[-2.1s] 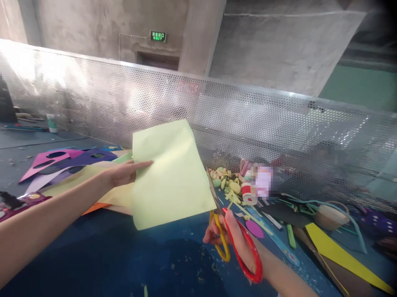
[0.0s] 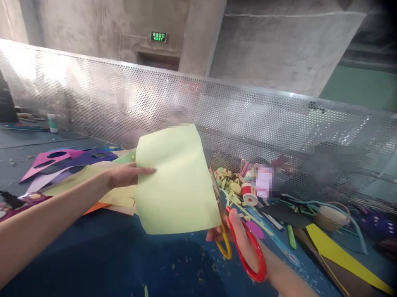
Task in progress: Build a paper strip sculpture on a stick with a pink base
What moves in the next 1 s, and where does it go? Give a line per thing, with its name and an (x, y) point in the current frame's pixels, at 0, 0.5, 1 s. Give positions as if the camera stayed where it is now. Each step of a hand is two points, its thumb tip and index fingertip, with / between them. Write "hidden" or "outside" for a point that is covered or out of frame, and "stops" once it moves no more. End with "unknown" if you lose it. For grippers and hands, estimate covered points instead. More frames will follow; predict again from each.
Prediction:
right hand: (234, 207)/(222, 234) (233, 206)/(221, 235) (233, 208)/(224, 244)

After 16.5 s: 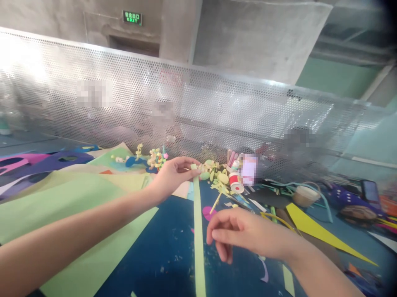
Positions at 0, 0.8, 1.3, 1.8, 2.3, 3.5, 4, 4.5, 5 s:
red and yellow scissors: (273, 218) (273, 218) (273, 218) (273, 218) (282, 217) hidden hidden hidden (269, 202)
long light green paper strip: (198, 231) (204, 204) (222, 236) (199, 215) (192, 196) (191, 182) (196, 195) (197, 196) (177, 200)
left hand: (202, 171)/(200, 166) (176, 163)/(173, 164) (235, 261)/(240, 251) (208, 216)/(204, 228) (206, 188)/(203, 201) (201, 177)/(202, 185) (212, 196)/(205, 198) (212, 196)/(206, 200) (200, 179)/(197, 189)
right hand: (211, 232)/(210, 243) (231, 247)/(242, 270) (241, 260)/(244, 277) (273, 208)/(269, 199) (271, 218)/(276, 219) (230, 211)/(229, 231) (219, 221)/(230, 244) (218, 225)/(228, 245) (254, 192)/(261, 210)

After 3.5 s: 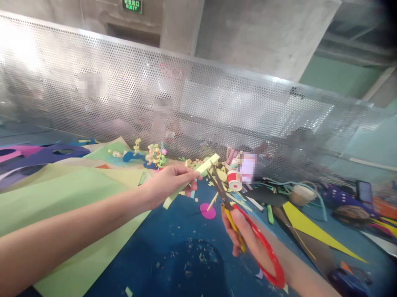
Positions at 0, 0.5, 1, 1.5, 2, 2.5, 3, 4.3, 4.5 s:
red and yellow scissors: hidden hidden hidden (271, 202) (261, 224) (267, 218) stops
long light green paper strip: (189, 179) (194, 193) (195, 194) (174, 197) (177, 190) (204, 195) (261, 194) (237, 194) (241, 200)
short light green paper piece: hidden hidden hidden (240, 228) (240, 228) (243, 223) (240, 217) hidden hidden
left hand: (200, 174)/(201, 182) (211, 194)/(204, 196) (211, 194)/(204, 198) (198, 176)/(196, 187) (196, 169)/(196, 178) (216, 156)/(213, 162) (237, 149)/(236, 152) (220, 196)/(220, 188) (220, 197)/(220, 196)
right hand: (229, 209)/(227, 229) (217, 219)/(227, 242) (216, 223)/(225, 244) (253, 191)/(258, 208) (255, 218)/(259, 218) (248, 232)/(238, 222) (248, 227)/(246, 225) (234, 189)/(231, 192) (236, 190)/(235, 198)

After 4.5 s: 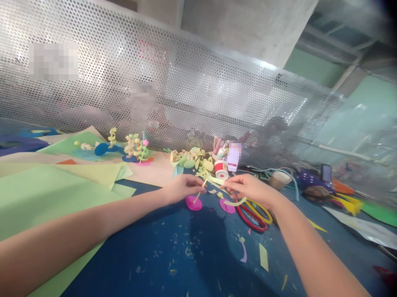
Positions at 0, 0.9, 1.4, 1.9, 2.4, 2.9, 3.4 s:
long light green paper strip: (228, 191) (278, 220) (277, 282) (277, 282) (288, 277) (227, 247) (223, 255)
dark blue glue gun: (367, 284) (367, 284) (367, 284) (327, 257) outside (306, 250) (275, 241)
left hand: (206, 189)/(206, 188) (203, 185)/(205, 183) (199, 193)/(204, 181) (235, 239)/(252, 240) (280, 273)/(287, 281) (217, 211)/(215, 208) (217, 213)/(216, 215)
right hand: (222, 181)/(221, 189) (282, 218)/(284, 220) (290, 234)/(285, 238) (326, 264)/(333, 273) (360, 257)/(379, 262) (273, 253)/(260, 248) (259, 247)/(250, 241)

